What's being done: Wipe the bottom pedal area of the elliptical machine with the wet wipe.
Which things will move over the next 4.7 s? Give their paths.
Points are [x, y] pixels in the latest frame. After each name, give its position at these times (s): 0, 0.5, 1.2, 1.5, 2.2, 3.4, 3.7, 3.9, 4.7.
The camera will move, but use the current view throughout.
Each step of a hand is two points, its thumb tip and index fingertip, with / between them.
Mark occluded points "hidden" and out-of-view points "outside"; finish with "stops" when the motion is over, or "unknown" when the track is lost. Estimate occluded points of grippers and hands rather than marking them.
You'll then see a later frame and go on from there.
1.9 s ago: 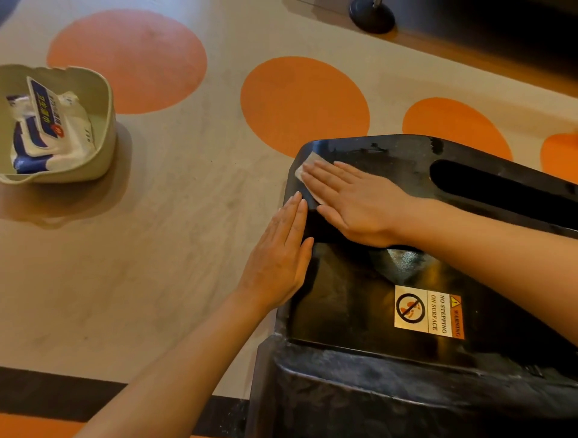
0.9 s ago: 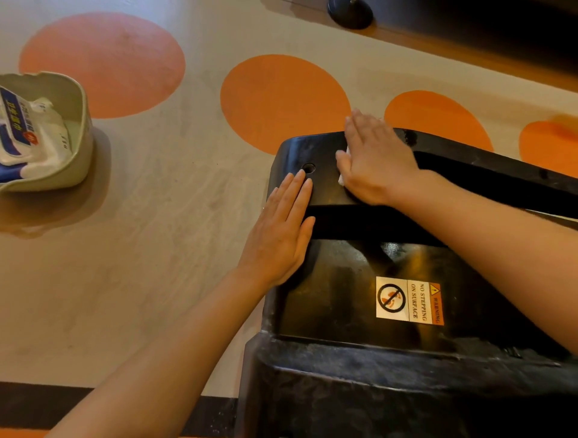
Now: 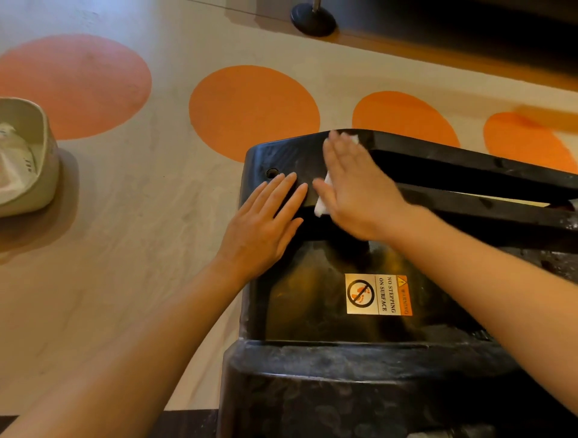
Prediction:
white wet wipe: [329, 181] [362, 168] [444, 168] [424, 159] [466, 150] [401, 172] [496, 189] [401, 176] [549, 203]
left hand: [298, 215]/[298, 183] [328, 210]/[315, 167] [386, 202]/[377, 160] [396, 198]/[383, 160] [389, 201]/[380, 166] [384, 208]/[380, 161] [375, 210]/[371, 163] [375, 211]/[371, 166] [389, 214]/[387, 177]
right hand: [317, 174]/[330, 135] [364, 153]/[369, 119] [449, 158]/[469, 137] [428, 154]/[440, 129] [459, 165]/[475, 147] [384, 215]/[395, 173] [477, 213]/[488, 188] [383, 216]/[388, 178] [517, 194]/[550, 203]

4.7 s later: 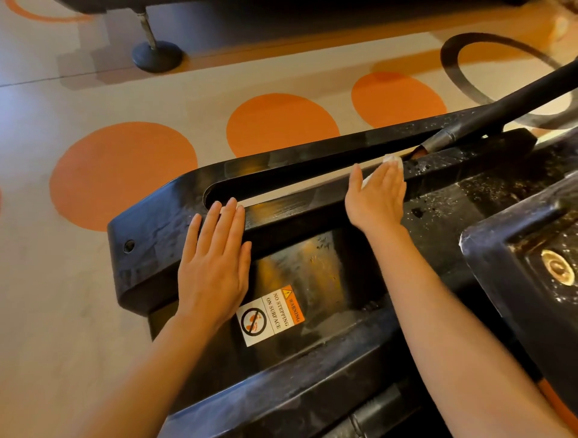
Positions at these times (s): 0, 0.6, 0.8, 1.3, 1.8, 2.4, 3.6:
white wet wipe: [387, 164] [351, 170] [391, 160] [282, 191] [244, 245] hidden outside
left hand: [246, 240]/[234, 206] [246, 239]/[235, 205] [247, 238]/[235, 205] [239, 241]/[231, 206] [194, 290]/[184, 242] unknown
right hand: [358, 168]/[392, 162] [337, 188]/[342, 166] [376, 173]/[383, 156] [294, 205]/[288, 190] [260, 263]/[252, 249] unknown

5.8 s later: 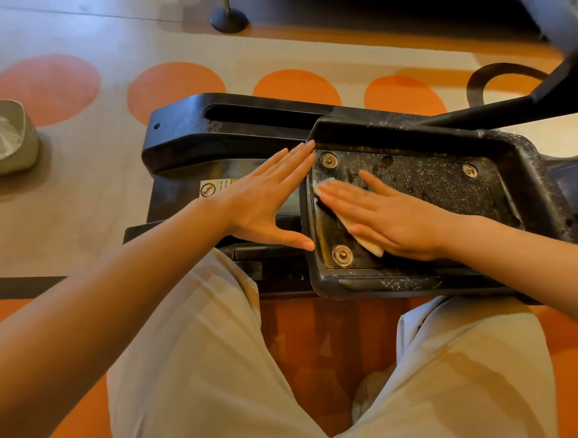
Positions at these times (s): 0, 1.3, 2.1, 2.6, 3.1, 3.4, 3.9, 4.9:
white wet wipe: [343, 217] [336, 178] [323, 163] [340, 161] [364, 156] [394, 161] [385, 165] [378, 151]
left hand: [315, 237]/[316, 148] [333, 213]/[323, 163] [331, 207]/[321, 163] [331, 211]/[321, 165] [332, 205]/[320, 164] [335, 201]/[322, 164] [336, 202]/[323, 164] [354, 207]/[337, 165]
right hand: [348, 225]/[321, 193] [342, 193]/[338, 156] [336, 174]/[318, 148] [355, 175]/[340, 147] [379, 179]/[370, 155] [413, 166]/[402, 159] [413, 162]/[406, 157] [370, 175]/[368, 146]

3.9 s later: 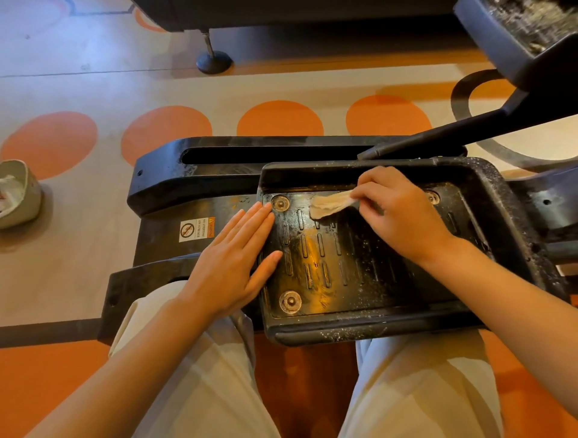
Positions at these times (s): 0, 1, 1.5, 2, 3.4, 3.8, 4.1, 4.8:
white wet wipe: [334, 203] [324, 192] [335, 189] [329, 190] [446, 185] [452, 186] [449, 183] [456, 193]
left hand: [281, 248]/[273, 208] [296, 253]/[285, 209] [296, 252]/[284, 209] [298, 253]/[284, 209] [338, 249]/[313, 202] stops
right hand: [361, 199]/[354, 194] [314, 218]/[318, 185] [315, 216]/[319, 188] [319, 209]/[313, 191] [438, 201]/[431, 181] [443, 201]/[449, 186] [440, 198]/[441, 186] [432, 209]/[454, 187]

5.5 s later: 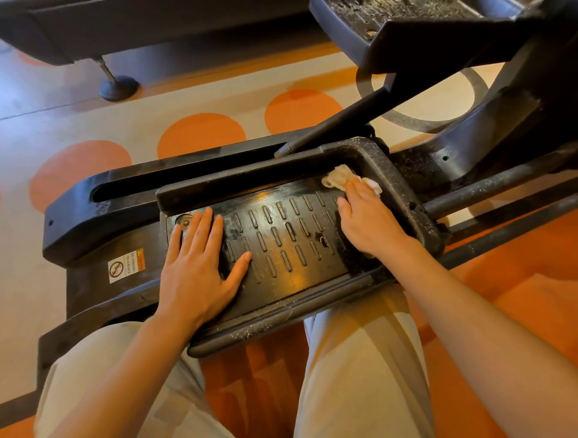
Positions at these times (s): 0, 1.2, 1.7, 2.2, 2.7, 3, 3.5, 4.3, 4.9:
white wet wipe: [349, 181] [369, 228] [336, 191] [326, 223] [329, 207] [317, 205] [299, 186] [296, 202] [291, 249]
right hand: [340, 199]/[348, 180] [370, 258]/[350, 235] [332, 223]/[322, 194] [343, 222]/[322, 202] [320, 238]/[310, 206] [341, 228]/[315, 213] [318, 212]/[295, 187] [311, 219]/[296, 202] [315, 249]/[289, 244]

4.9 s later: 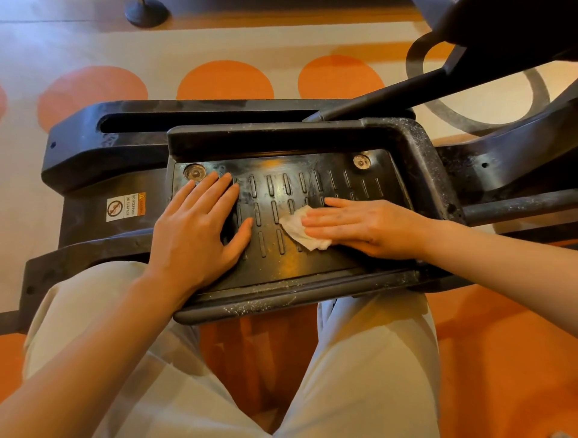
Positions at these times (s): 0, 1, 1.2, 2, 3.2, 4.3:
white wet wipe: [304, 228] [268, 217] [262, 214] [280, 200] [264, 196] [254, 186]
left hand: [248, 216]/[233, 181] [248, 213]/[233, 183] [245, 212]/[232, 181] [241, 209]/[233, 179] [234, 214]/[231, 181] [225, 219]/[223, 182]
right hand: [331, 234]/[304, 222] [292, 235]/[275, 222] [287, 233]/[268, 216] [286, 200]/[272, 181] [267, 200]/[262, 190] [263, 194]/[257, 176]

